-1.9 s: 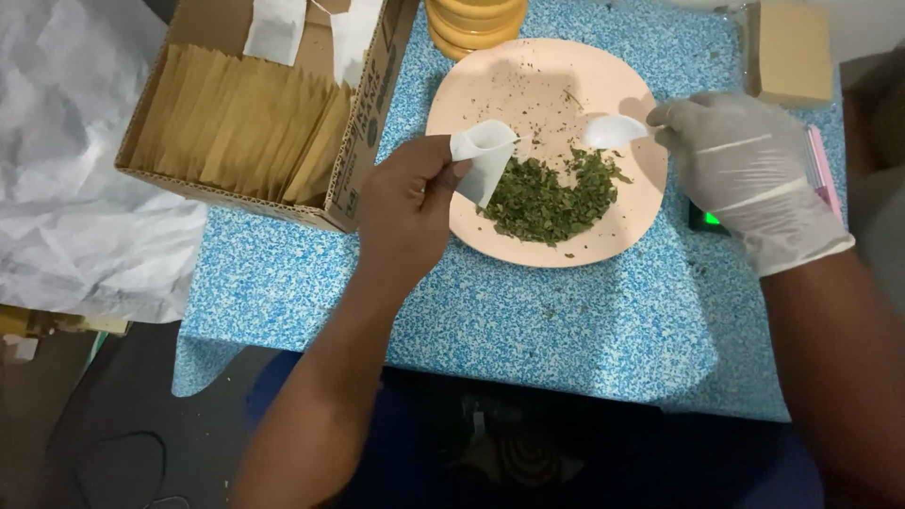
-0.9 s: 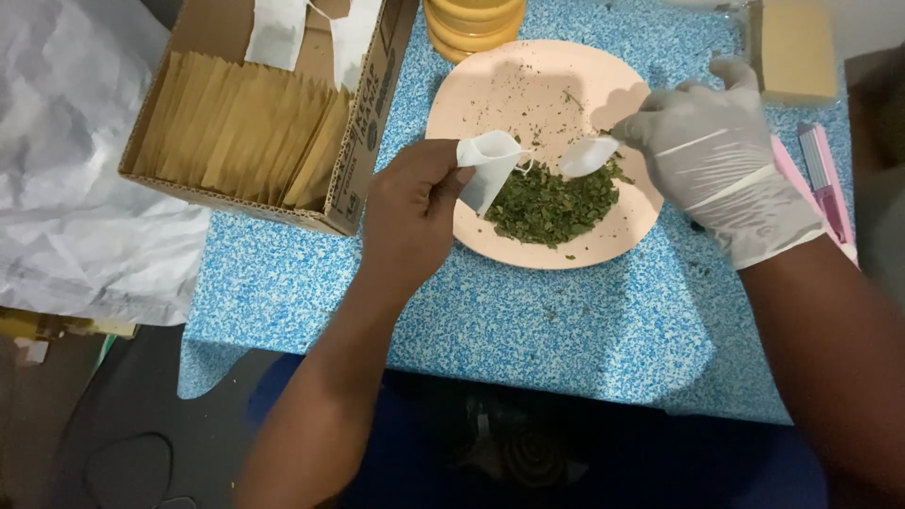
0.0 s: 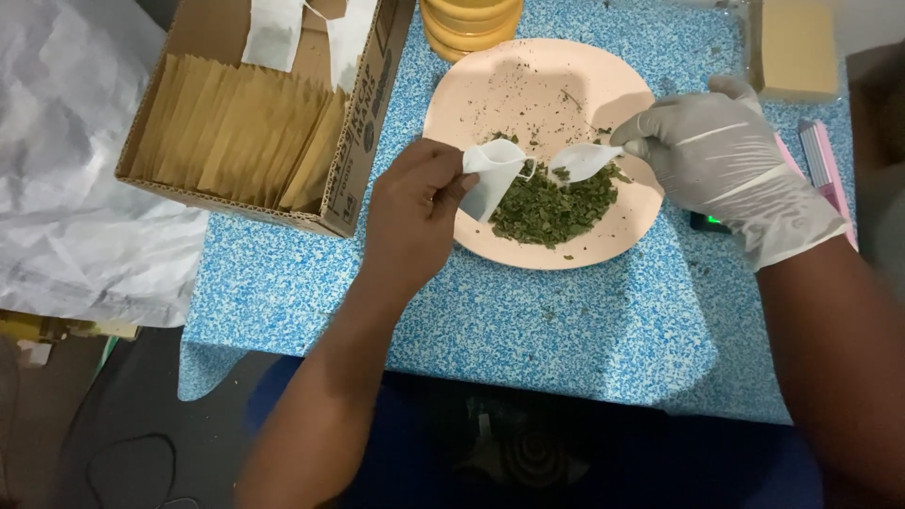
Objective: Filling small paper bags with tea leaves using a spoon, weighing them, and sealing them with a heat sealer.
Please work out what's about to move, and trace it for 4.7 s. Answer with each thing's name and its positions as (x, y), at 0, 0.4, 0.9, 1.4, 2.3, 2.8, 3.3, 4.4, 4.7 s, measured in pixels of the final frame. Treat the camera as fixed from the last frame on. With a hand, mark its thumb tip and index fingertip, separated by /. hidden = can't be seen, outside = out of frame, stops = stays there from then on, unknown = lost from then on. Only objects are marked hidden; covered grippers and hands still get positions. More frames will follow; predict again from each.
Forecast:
white paper tea bag: (491, 175) (510, 195) (486, 176) (487, 174) (512, 194) (518, 198) (514, 176) (542, 180) (579, 188)
white plastic spoon: (619, 150) (642, 124) (616, 156) (616, 161) (632, 132) (594, 143) (651, 96) hidden hidden
left hand: (469, 178)/(464, 184) (490, 192)/(496, 182) (463, 173)/(469, 173) (465, 169)/(468, 170) (490, 190)/(494, 197) (497, 192)/(500, 202) (487, 181)/(495, 170) (555, 211)/(542, 164) (562, 231)/(552, 181)
right hand: (636, 142)/(621, 142) (658, 114)/(647, 113) (647, 131)/(631, 141) (628, 156)/(612, 160) (639, 122)/(633, 120) (659, 106)/(615, 139) (654, 80)/(651, 86) (566, 213)/(584, 181) (602, 219)/(620, 186)

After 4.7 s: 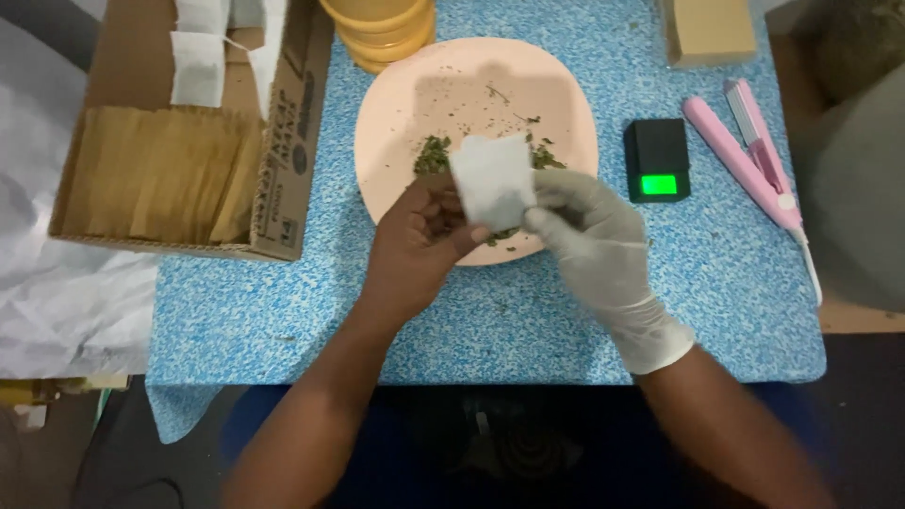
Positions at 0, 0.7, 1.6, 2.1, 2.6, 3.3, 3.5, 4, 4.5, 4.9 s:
white paper tea bag: (493, 182) (672, 124) (667, 133) stops
left hand: (481, 227)/(467, 180) (457, 215)/(453, 180) (447, 212)/(441, 181) stops
right hand: (521, 209)/(535, 174) (690, 153)/(705, 139) (757, 140)/(751, 129) (756, 139)/(745, 135) (754, 142)/(745, 136) (759, 138)/(752, 133) (761, 137)/(749, 138) (758, 136)/(745, 138) (729, 144)/(724, 136) (705, 145)/(713, 134)

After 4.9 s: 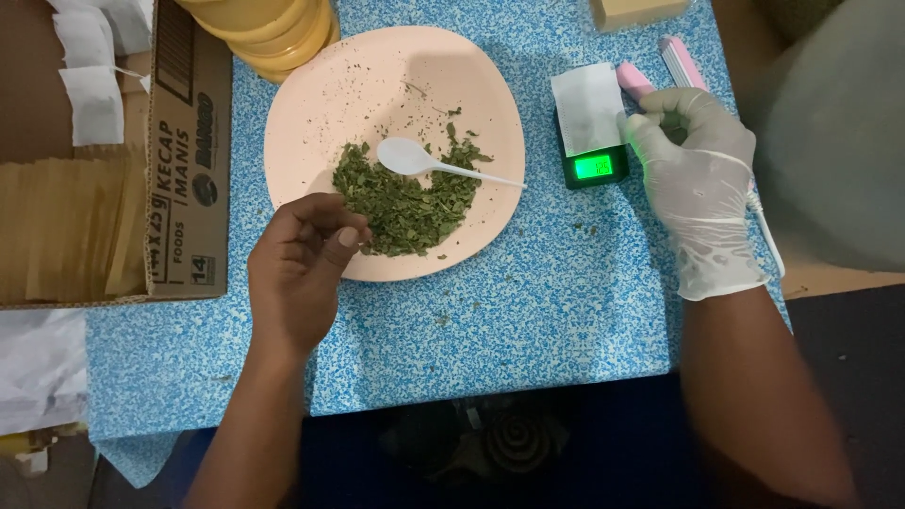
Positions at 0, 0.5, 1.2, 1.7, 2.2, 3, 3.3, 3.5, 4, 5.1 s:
white paper tea bag: (590, 109) (590, 108) (446, 194) (348, 220) (343, 219) (340, 219) (339, 220) (337, 219) (339, 218) (420, 241)
left hand: (352, 232)/(342, 201) (350, 233)/(341, 203) (423, 255)/(395, 183) (367, 247)/(346, 209) (360, 243)/(338, 203) (359, 244)/(336, 201) (358, 245)/(335, 201) (356, 246)/(331, 203) (358, 244)/(334, 202) (435, 272)/(421, 222)
right hand: (633, 118)/(639, 103) (625, 126)/(630, 107) (494, 224)/(497, 204) (620, 155)/(592, 115) (646, 150)/(604, 103) (648, 154)/(608, 107) (648, 145)/(607, 103) (668, 146)/(624, 120) (658, 159)/(618, 126) (467, 263)/(465, 214)

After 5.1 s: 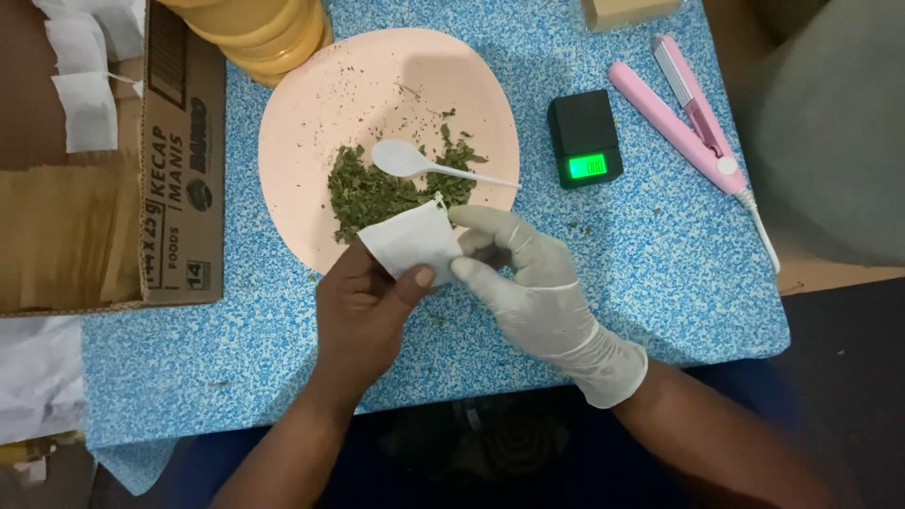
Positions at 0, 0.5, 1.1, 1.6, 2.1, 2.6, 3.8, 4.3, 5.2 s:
white paper tea bag: (413, 243) (587, 94) (586, 107) (586, 107) (586, 107) (586, 107) (586, 107) (583, 108) (365, 236)
left hand: (428, 274)/(414, 225) (368, 260)/(358, 224) (367, 260)/(360, 227) (362, 261)/(355, 227) (365, 259)/(356, 226) (364, 259)/(356, 225) (361, 260)/(353, 225) (361, 258)/(354, 226) (356, 239)/(361, 215)
right hand: (460, 265)/(458, 215) (610, 118)/(646, 61) (624, 112)/(651, 70) (686, 87)/(690, 62) (679, 82)/(688, 61) (683, 83)/(689, 59) (637, 105)/(635, 90) (625, 113)/(628, 89) (422, 253)/(431, 210)

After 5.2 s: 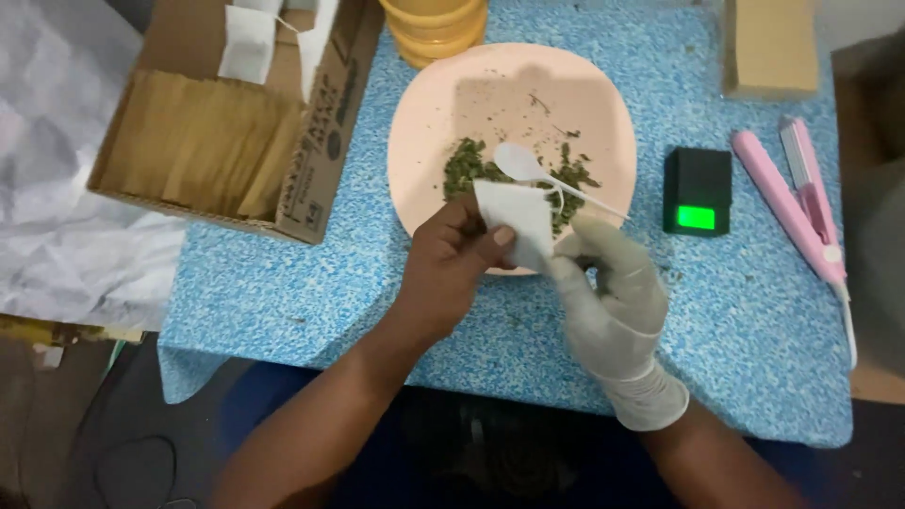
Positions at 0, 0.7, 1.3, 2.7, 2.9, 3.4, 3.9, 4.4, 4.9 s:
white paper tea bag: (515, 223) (428, 187) (490, 234) (532, 289) (532, 289) (531, 288) (524, 276) stops
pink heat sealer: (800, 202) (794, 202) (813, 174) (598, 283) (598, 284) (598, 284) (601, 281) stops
left hand: (509, 224)/(512, 204) (413, 190)/(418, 181) (473, 228)/(476, 225) (528, 278)/(540, 257) (529, 280)/(539, 257) stops
right hand: (556, 254)/(587, 219) (786, 206)/(797, 175) (799, 202)/(835, 153) (594, 308)/(610, 256) (593, 308)/(608, 258) (592, 303)/(607, 261) (593, 301)/(612, 258) stops

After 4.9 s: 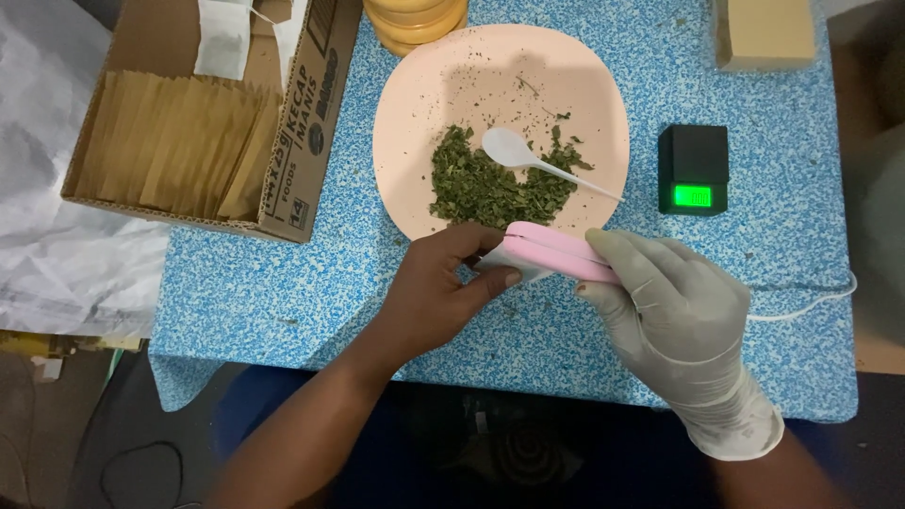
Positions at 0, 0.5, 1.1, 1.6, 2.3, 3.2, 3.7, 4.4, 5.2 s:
white paper tea bag: (512, 264) (512, 264) (512, 265) (512, 266) (514, 266) (517, 264) (516, 266) (428, 231) (420, 248)
pink heat sealer: (590, 260) (589, 260) (588, 261) (589, 262) (591, 260) (593, 259) (592, 261) (805, 144) (799, 156)
left hand: (512, 274)/(516, 243) (514, 276)/(517, 248) (515, 277)/(517, 248) (515, 275)/(517, 250) (515, 276)/(519, 245) (515, 271)/(520, 244) (516, 271)/(522, 244) (417, 233)/(419, 228) (409, 244)/(391, 244)
right hand: (584, 280)/(599, 235) (583, 279)/(598, 235) (582, 280)/(595, 236) (582, 278)/(595, 236) (582, 278)/(595, 236) (582, 278)/(596, 236) (581, 278)/(595, 236) (790, 154)/(814, 153) (811, 105)/(835, 115)

